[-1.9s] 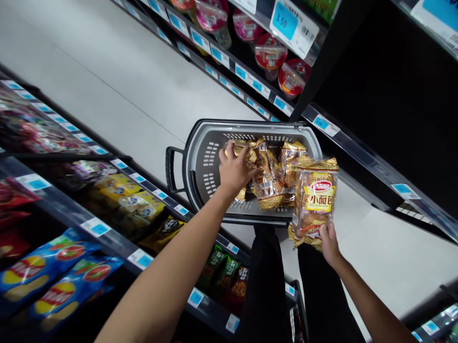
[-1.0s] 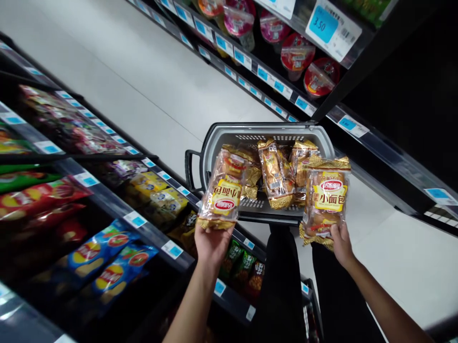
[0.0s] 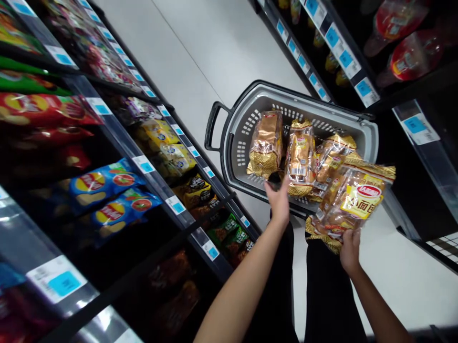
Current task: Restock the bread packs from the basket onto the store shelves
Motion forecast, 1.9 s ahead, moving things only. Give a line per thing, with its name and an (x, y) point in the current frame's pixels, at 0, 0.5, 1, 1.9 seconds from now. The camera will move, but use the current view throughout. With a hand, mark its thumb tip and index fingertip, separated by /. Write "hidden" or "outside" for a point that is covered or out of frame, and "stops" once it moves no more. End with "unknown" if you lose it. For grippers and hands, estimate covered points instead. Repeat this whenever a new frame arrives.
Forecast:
gold mini bread pack: (350, 203) (349, 214) (344, 259) (340, 277)
gold mini bread pack: (301, 157) (295, 164) (242, 146) (246, 147)
left hand: (287, 175)/(272, 172) (291, 188)/(284, 185) (245, 187)/(239, 182) (325, 189)/(313, 178)
right hand: (348, 226)/(344, 222) (354, 237)/(347, 232) (358, 284)/(346, 278) (356, 303)/(339, 296)

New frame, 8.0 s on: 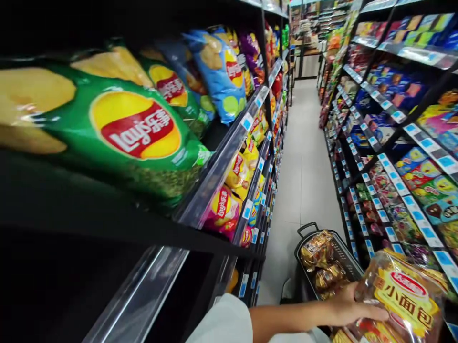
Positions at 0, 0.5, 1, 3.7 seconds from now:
gold mini bread pack: hidden (355, 325) outside outside

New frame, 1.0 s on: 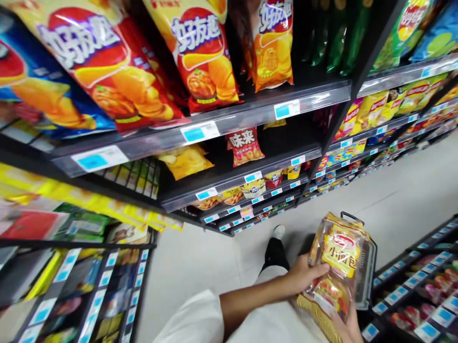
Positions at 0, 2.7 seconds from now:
gold mini bread pack: (335, 270) outside
left hand: (334, 273)/(334, 265) outside/(393, 307)
right hand: (334, 303)/(341, 285) outside

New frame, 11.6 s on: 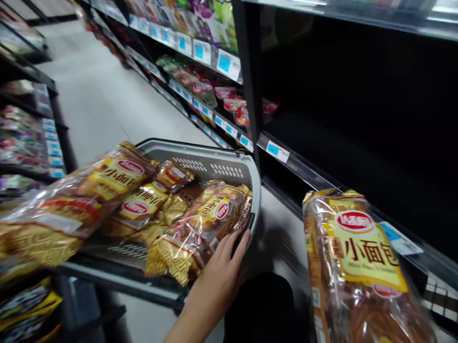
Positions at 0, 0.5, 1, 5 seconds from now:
gray shopping basket: (161, 219) (196, 199) (192, 196) (153, 211)
left hand: (240, 257)/(247, 230) (243, 268)/(243, 234) (245, 269)/(241, 228) unknown

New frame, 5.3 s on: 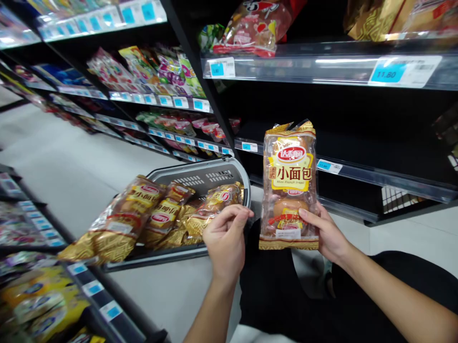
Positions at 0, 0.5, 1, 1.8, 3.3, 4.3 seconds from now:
gold mini bread pack: (290, 188) (284, 191) (280, 191) (316, 190) outside hidden
left hand: (247, 208)/(245, 216) (232, 208)/(243, 222) (238, 209)/(246, 226) (288, 215)/(268, 189) unknown
right hand: (297, 210)/(297, 195) (296, 209)/(297, 199) (292, 208)/(291, 194) (302, 203)/(299, 192) (417, 148)/(406, 145) (286, 205)/(284, 208)

